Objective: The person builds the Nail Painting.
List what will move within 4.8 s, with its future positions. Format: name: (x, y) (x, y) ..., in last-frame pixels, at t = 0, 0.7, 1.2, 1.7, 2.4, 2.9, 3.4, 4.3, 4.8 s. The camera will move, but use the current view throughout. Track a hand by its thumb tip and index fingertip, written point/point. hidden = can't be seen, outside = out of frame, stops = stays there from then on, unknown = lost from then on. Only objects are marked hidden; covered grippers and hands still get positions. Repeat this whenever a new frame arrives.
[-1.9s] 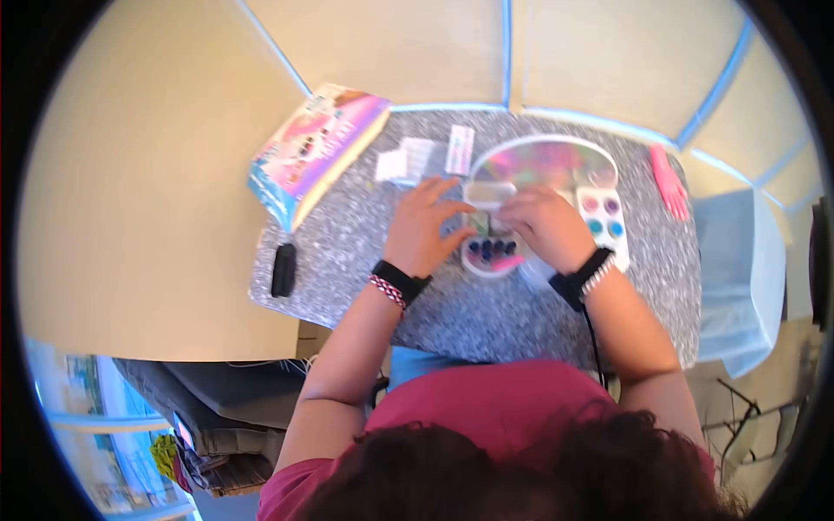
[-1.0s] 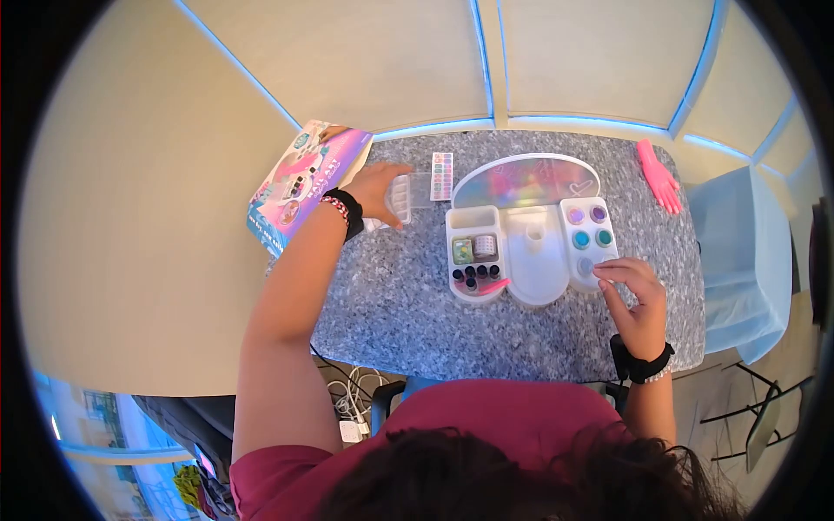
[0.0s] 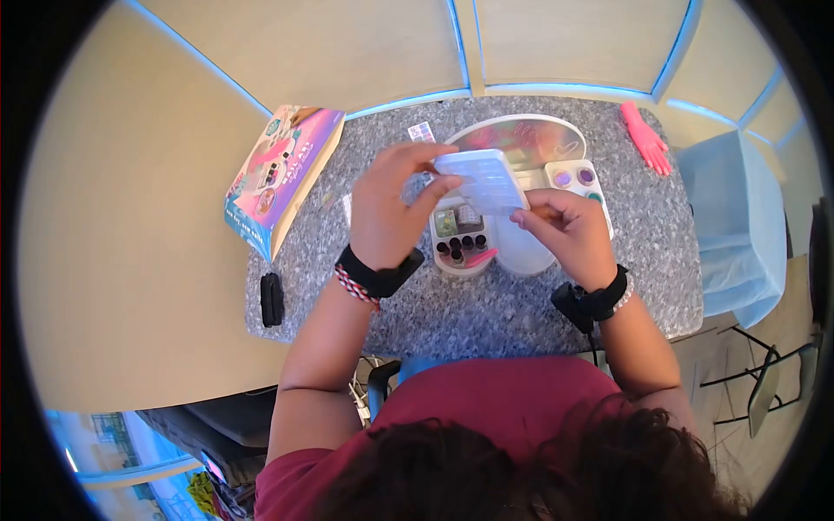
clear plastic nail tip case: (480, 181) (450, 171) stops
small white nail gem sheet: (348, 208) (348, 208) (360, 202) (426, 177) (450, 192) (450, 192) hidden hidden hidden
transparent adhesive sheet: (400, 164) (400, 164) (400, 164) (400, 164) (400, 164) (397, 176) (437, 194) hidden hidden
colorful nail sticker strip: (421, 134) (421, 134) (421, 134) (421, 134) (421, 134) (421, 134) (421, 134) (424, 148) (383, 102)
left hand: (451, 184)/(445, 142) (428, 166)/(423, 143) (359, 216)/(353, 181) (405, 182)/(400, 168) (399, 159)/(388, 142) (388, 169)/(374, 159) (442, 191)/(432, 187) (418, 146)/(408, 135) (371, 114)/(360, 104)
right hand: (518, 216)/(515, 200) (557, 213)/(552, 181) (576, 224)/(571, 192) (573, 230)/(568, 200) (575, 241)/(572, 226) (566, 246)/(564, 235) (561, 250)/(559, 240) (578, 253)/(580, 245) (576, 257)/(578, 247)

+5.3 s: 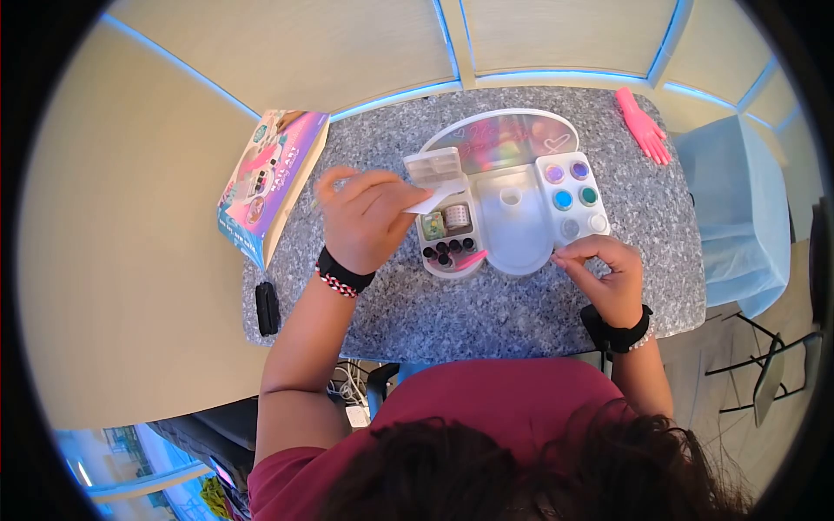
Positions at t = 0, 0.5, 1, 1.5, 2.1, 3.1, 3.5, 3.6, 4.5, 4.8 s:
colorful nail sticker strip: (433, 198) (439, 187) (439, 190) (439, 190) (439, 190) (463, 185) (460, 203) stops
pink practice hand: (642, 128) (642, 128) (642, 128) (642, 128) (642, 128) (642, 128) (642, 128) (644, 127) (565, 176) (526, 199)
left hand: (412, 198)/(424, 192) (430, 190)/(434, 183) (324, 192)/(311, 178) (325, 199)/(316, 194) (411, 202)/(410, 200) (432, 206)/(441, 196) (397, 193)/(392, 176) (399, 197)/(390, 170) (439, 239)/(423, 205) (442, 239)/(428, 204)
right hand: (563, 259)/(562, 251) (564, 262)/(564, 254) (568, 263)/(569, 256) (563, 265)/(563, 259) (561, 269)/(560, 260) (641, 193)/(646, 174) (643, 166)/(658, 139) (646, 158)/(660, 136) (577, 231)/(574, 170) (539, 250)/(536, 191)

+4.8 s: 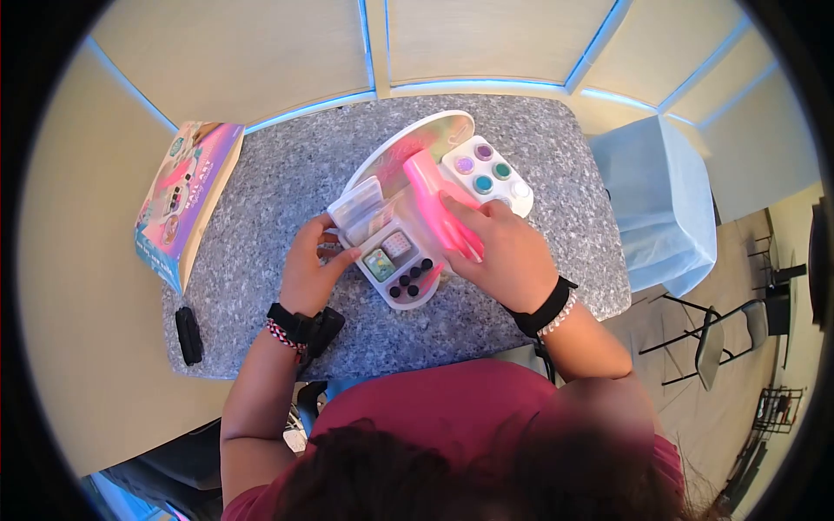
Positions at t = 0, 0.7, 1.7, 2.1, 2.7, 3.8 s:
pink practice hand: (439, 204) (439, 206) (441, 181) stops
white nail art station: (427, 206) (427, 205) (438, 170) stops
left hand: (356, 250)/(341, 216) (355, 250)/(340, 213) (282, 209)/(321, 199) (275, 217)/(326, 203) (307, 209)/(322, 223) (306, 210)/(323, 226)
right hand: (455, 254)/(449, 196) (458, 255)/(449, 201) (562, 183)/(556, 172) (552, 190)/(536, 182) (558, 189)/(551, 206) unknown

